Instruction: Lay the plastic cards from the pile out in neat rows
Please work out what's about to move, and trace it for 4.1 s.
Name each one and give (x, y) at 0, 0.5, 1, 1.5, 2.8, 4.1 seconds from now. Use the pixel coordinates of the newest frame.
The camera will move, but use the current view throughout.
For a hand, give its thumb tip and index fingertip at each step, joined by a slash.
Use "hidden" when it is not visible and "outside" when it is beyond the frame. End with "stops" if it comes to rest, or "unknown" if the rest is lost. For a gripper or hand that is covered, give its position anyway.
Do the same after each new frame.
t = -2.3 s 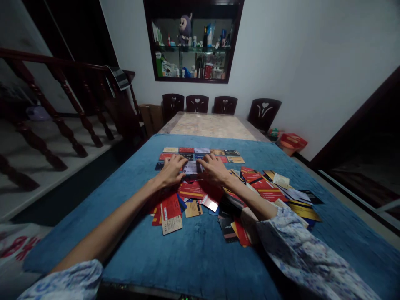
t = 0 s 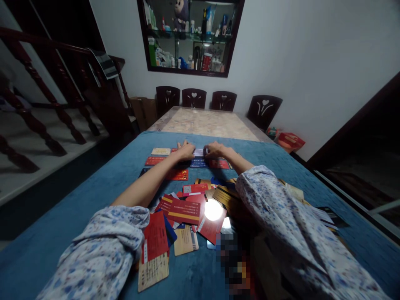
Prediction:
left hand: (191, 157)/(193, 156) (192, 157)/(193, 156) (192, 156)/(193, 155) (186, 155)/(194, 152) (191, 157)/(195, 154) (195, 168)/(201, 169)
right hand: (207, 159)/(205, 155) (207, 158)/(205, 155) (207, 158)/(204, 151) (207, 156)/(203, 151) (205, 157)/(202, 153) (214, 165)/(209, 162)

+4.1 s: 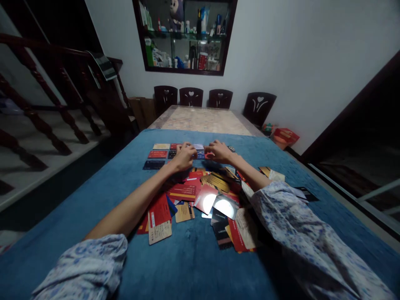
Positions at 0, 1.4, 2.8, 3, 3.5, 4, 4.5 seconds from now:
left hand: (192, 159)/(198, 160) (230, 190)/(220, 182) (207, 187)/(212, 185) (202, 185)/(208, 183) (195, 180)/(203, 177) (196, 179)/(203, 174) (194, 179)/(203, 173)
right hand: (208, 156)/(205, 154) (226, 177)/(220, 178) (218, 174)/(214, 174) (218, 174)/(216, 174) (216, 175)/(212, 172) stops

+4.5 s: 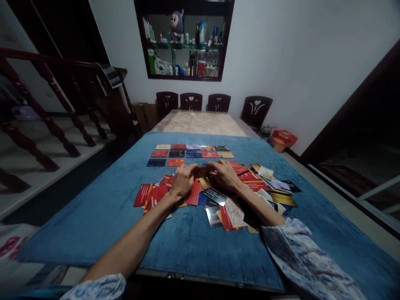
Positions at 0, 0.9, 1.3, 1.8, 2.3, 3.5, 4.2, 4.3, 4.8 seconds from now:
gold card with black stripe: (201, 172) (202, 170) (205, 169) (208, 163) (210, 149) stops
left hand: (191, 173)/(199, 168) (195, 176)/(197, 166) (196, 174)/(199, 166) (199, 168)/(203, 161) (203, 156)/(205, 150) (203, 149)/(203, 149) stops
right hand: (210, 172)/(206, 166) (211, 176)/(206, 163) (212, 175)/(209, 163) (216, 170)/(212, 159) (217, 157)/(214, 149) (215, 150)/(213, 147) stops

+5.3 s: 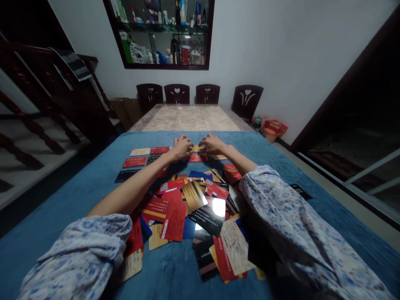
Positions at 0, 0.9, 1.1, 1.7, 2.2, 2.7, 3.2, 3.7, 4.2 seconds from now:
gold card with black stripe: (194, 196) (194, 196) (194, 196) (192, 196) (197, 193) (199, 192) (200, 194) (199, 190) (197, 184)
left hand: (190, 151)/(193, 150) (181, 171)/(185, 172) (181, 179)/(186, 181) (183, 198)/(189, 200) (193, 203)/(195, 204) (200, 210)/(198, 200) (198, 207)/(197, 202) (191, 199)/(194, 201) (183, 193)/(194, 181)
right hand: (202, 150)/(198, 147) (198, 169)/(193, 168) (193, 177)/(189, 175) (198, 191)/(186, 188) (204, 193)/(196, 185) (209, 194)/(203, 185) (208, 197)/(203, 189) (205, 195)/(204, 188) (208, 188)/(202, 181)

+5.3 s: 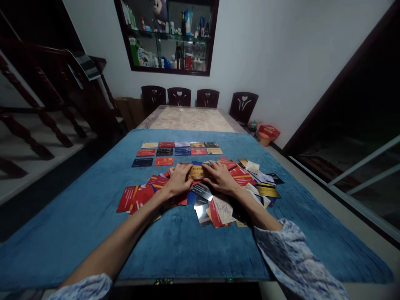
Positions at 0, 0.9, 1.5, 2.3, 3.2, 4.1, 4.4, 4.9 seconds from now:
gold card with black stripe: (197, 172) (198, 172) (200, 169) (201, 150) (198, 142) (197, 144) stops
left hand: (191, 179)/(193, 166) (193, 179)/(195, 168) (193, 176)/(194, 167) (193, 156)/(196, 151) (193, 146)/(193, 145) (192, 148)/(191, 148) (191, 147)/(192, 147) (185, 147)/(189, 146)
right hand: (203, 179)/(200, 165) (203, 177)/(201, 167) (207, 176)/(205, 167) (206, 157)/(205, 151) (203, 147)/(202, 144) (204, 148)/(200, 145) stops

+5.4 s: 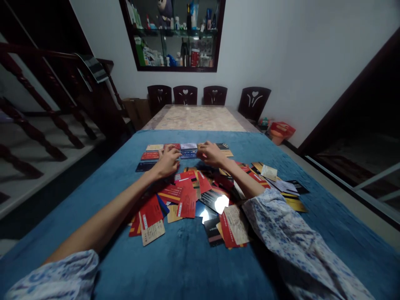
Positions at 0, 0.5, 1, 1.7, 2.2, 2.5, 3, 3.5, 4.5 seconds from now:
red card with gold stripe: (171, 193) (171, 193) (171, 193) (173, 192) (174, 188) (173, 185) stops
left hand: (178, 162)/(184, 158) (166, 178)/(171, 178) (160, 187)/(166, 191) (169, 193)/(172, 193) (168, 193)/(172, 191) (163, 187)/(169, 188) (164, 184)/(171, 178) (163, 187)/(171, 176) (167, 191)/(171, 176)
right hand: (200, 157)/(197, 159) (186, 179)/(184, 177) (174, 205)/(175, 192) (180, 199)/(182, 190) (182, 191)/(185, 192) (180, 182)/(183, 185) (182, 178)/(179, 176) (186, 188)/(179, 176) (183, 191)/(179, 178)

